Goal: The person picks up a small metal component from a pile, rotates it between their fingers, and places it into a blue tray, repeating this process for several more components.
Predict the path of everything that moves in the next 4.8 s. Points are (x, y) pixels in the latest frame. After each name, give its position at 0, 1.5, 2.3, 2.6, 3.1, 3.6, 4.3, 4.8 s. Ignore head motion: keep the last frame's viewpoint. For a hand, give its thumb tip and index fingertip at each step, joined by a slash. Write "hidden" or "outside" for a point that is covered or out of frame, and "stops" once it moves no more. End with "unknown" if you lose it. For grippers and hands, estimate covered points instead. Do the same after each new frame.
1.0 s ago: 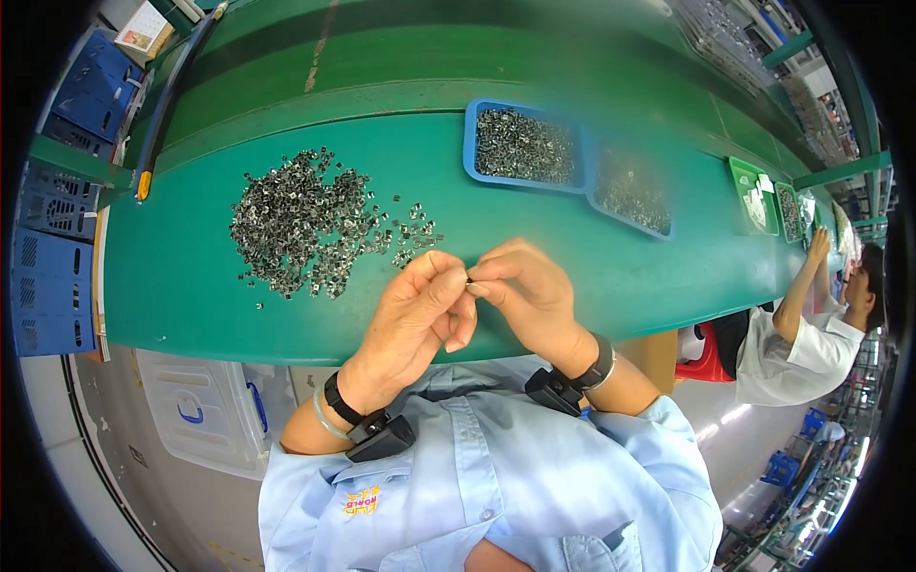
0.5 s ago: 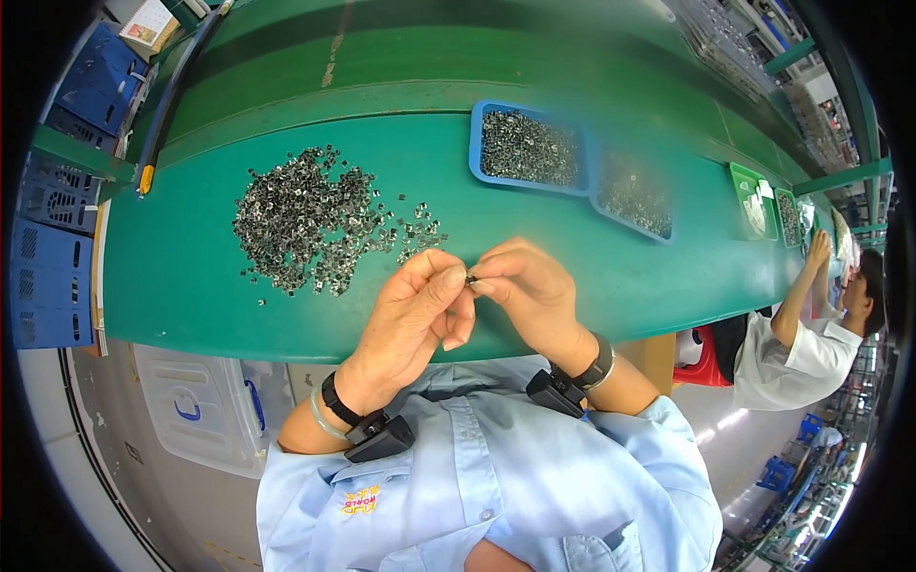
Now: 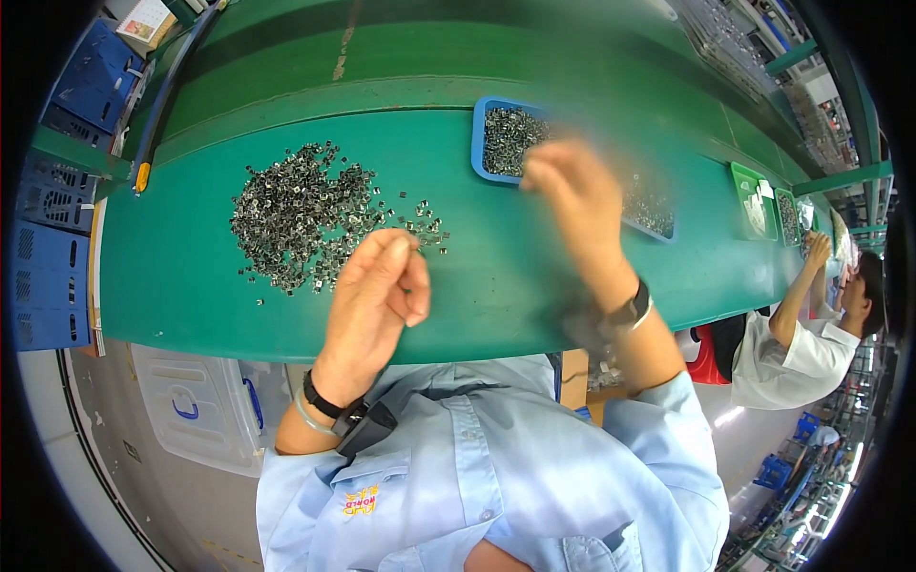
small metal component: hidden (472, 270) (473, 270) (481, 280) (479, 289) hidden hidden hidden
left hand: (397, 242)/(413, 247) (457, 263)/(469, 270) (457, 265)/(460, 270) (458, 271)/(472, 278) (463, 276)/(469, 282) (373, 266)/(388, 271) (432, 268)/(447, 274) (445, 264)/(462, 269)
right hand: (527, 172)/(532, 164) (478, 282)/(484, 266) (484, 280)/(485, 267) (484, 291)/(490, 277) (482, 295)/(489, 282) (536, 172)/(536, 163) (459, 283)/(456, 266) (476, 278)/(472, 264)

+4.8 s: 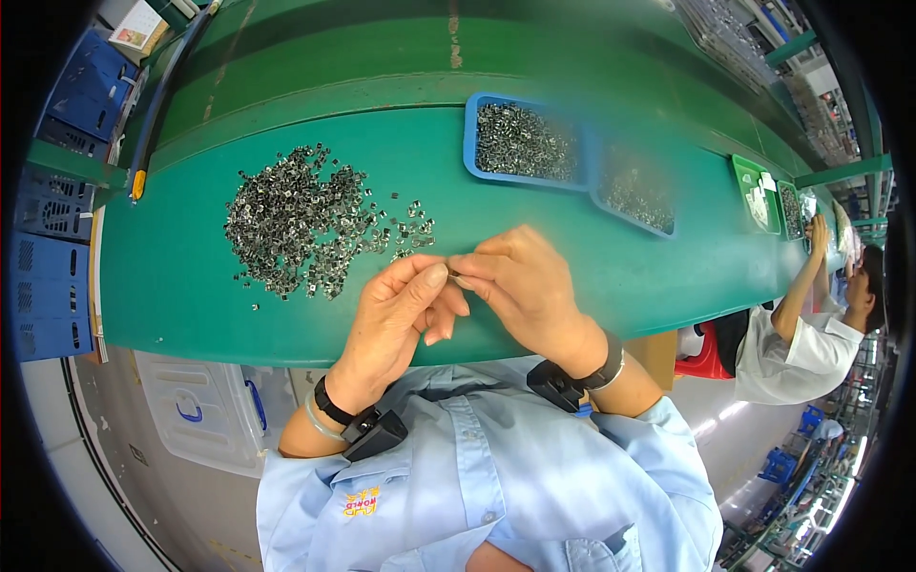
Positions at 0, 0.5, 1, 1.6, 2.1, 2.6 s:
small metal component: (451, 272) (456, 272) (453, 277) (461, 283) (469, 282) (459, 284)
left hand: (436, 267)/(454, 271) (443, 273)/(456, 267) (439, 273)/(452, 273) (442, 274)/(455, 277) (452, 278)/(461, 282) (443, 278)/(448, 285)
right hand: (468, 280)/(464, 265) (466, 280)/(467, 261) (466, 285)/(467, 274) (471, 289)/(473, 275) (474, 290)/(481, 276) (465, 291)/(468, 281)

